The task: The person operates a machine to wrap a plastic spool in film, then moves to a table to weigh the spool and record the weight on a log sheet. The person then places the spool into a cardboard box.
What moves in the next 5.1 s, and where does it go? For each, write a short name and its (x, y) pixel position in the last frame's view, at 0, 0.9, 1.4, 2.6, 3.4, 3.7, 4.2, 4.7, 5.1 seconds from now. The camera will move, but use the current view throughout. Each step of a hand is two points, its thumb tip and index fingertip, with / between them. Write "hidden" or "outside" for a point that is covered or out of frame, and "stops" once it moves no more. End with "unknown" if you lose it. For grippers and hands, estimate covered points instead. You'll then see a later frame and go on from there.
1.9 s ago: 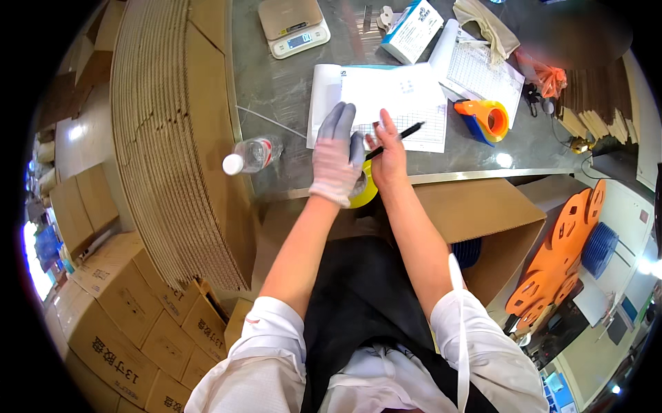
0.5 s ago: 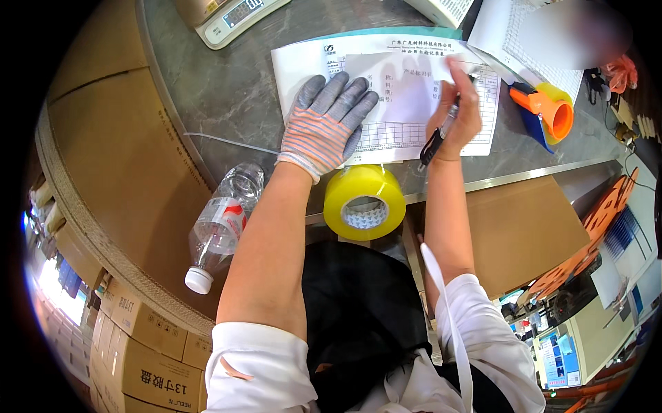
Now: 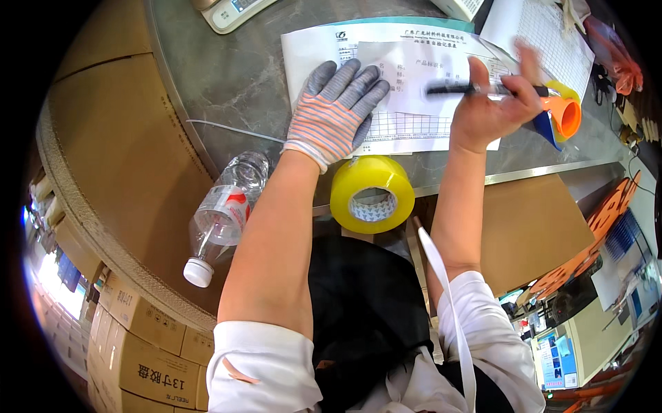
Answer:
black pen: (484, 90) (453, 107) (456, 110) (471, 105) (465, 109) (465, 113) (464, 112) (476, 118) (482, 121)
right hand: (480, 67)/(495, 73) (416, 79)/(426, 81) (418, 81)/(426, 85) (434, 79)/(440, 82) (429, 81)/(438, 83) (428, 83)/(437, 86) (430, 80)/(439, 85) (447, 82)/(451, 86) (456, 82)/(463, 79)

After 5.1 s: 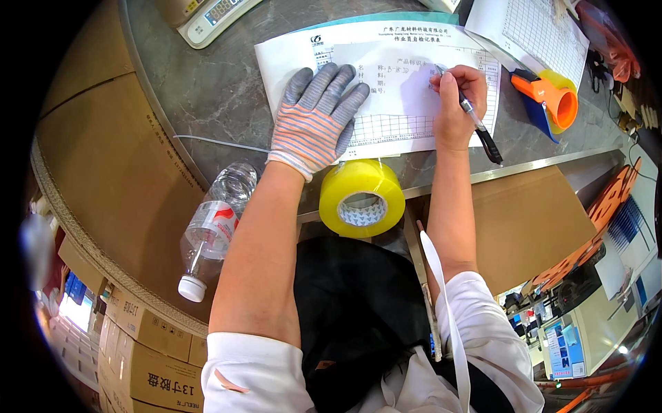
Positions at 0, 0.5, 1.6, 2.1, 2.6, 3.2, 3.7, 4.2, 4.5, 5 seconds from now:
black pen: (472, 116) (438, 91) (434, 88) (439, 90) (434, 90) (471, 78) (450, 92) (461, 102) (462, 97) (452, 92)
right hand: (442, 76)/(450, 73) (395, 60)/(407, 61) (395, 55)/(406, 58) (393, 60)/(404, 62) (397, 58)/(407, 61) (466, 64)/(465, 73) (423, 66)/(429, 70) (426, 71)/(431, 77) (422, 64)/(432, 68) (411, 61)/(423, 61)

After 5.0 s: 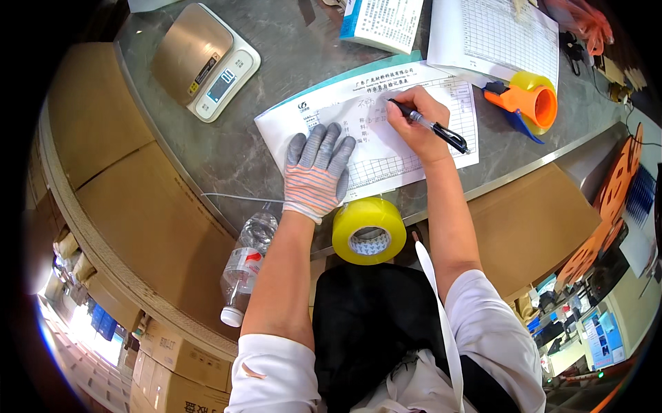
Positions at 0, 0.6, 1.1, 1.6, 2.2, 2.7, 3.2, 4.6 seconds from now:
black pen: (429, 126) (425, 127) (424, 125) (424, 125) (426, 125) (427, 126) (429, 126) (446, 129)
right hand: (388, 106)/(399, 103) (385, 106)/(396, 105) (386, 106)/(396, 104) (386, 108)/(396, 108) (388, 105)/(398, 104) (390, 108)/(399, 108) (390, 107)/(400, 108) (404, 100)/(411, 105)

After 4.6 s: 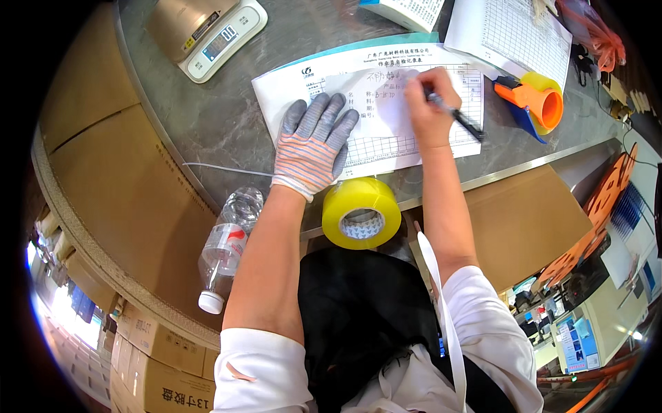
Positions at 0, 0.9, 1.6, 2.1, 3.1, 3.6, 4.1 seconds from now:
black pen: (453, 114) (470, 136) (472, 135) (469, 133) (472, 139) (446, 153) (417, 140)
right hand: (412, 80)/(419, 86) (439, 104)/(444, 105) (442, 104)/(446, 107) (444, 104)/(450, 108) (441, 110)/(447, 114) (409, 117)/(415, 116) (381, 114)/(390, 111)

